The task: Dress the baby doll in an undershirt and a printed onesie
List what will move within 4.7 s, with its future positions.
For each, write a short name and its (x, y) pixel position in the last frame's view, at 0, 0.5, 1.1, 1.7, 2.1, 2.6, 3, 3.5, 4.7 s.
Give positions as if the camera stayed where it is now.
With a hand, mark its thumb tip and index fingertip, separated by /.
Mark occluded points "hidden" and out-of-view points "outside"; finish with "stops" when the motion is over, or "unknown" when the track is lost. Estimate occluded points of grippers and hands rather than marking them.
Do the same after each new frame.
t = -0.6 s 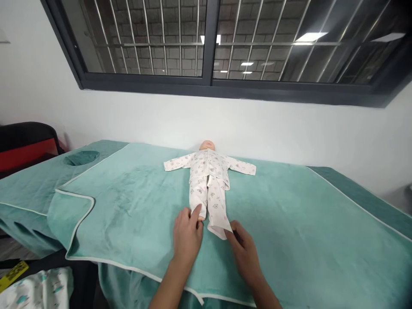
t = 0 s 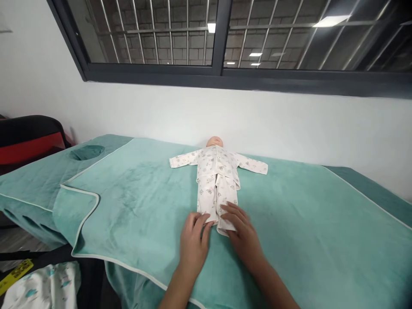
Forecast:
right hand: (227, 223)/(220, 219) (229, 228)/(221, 225) (237, 230)/(229, 227) (237, 230)/(228, 226) (241, 220)/(234, 220) (216, 185)/(215, 191) (217, 187)/(213, 190) (218, 187)/(213, 191) (232, 182)/(227, 183)

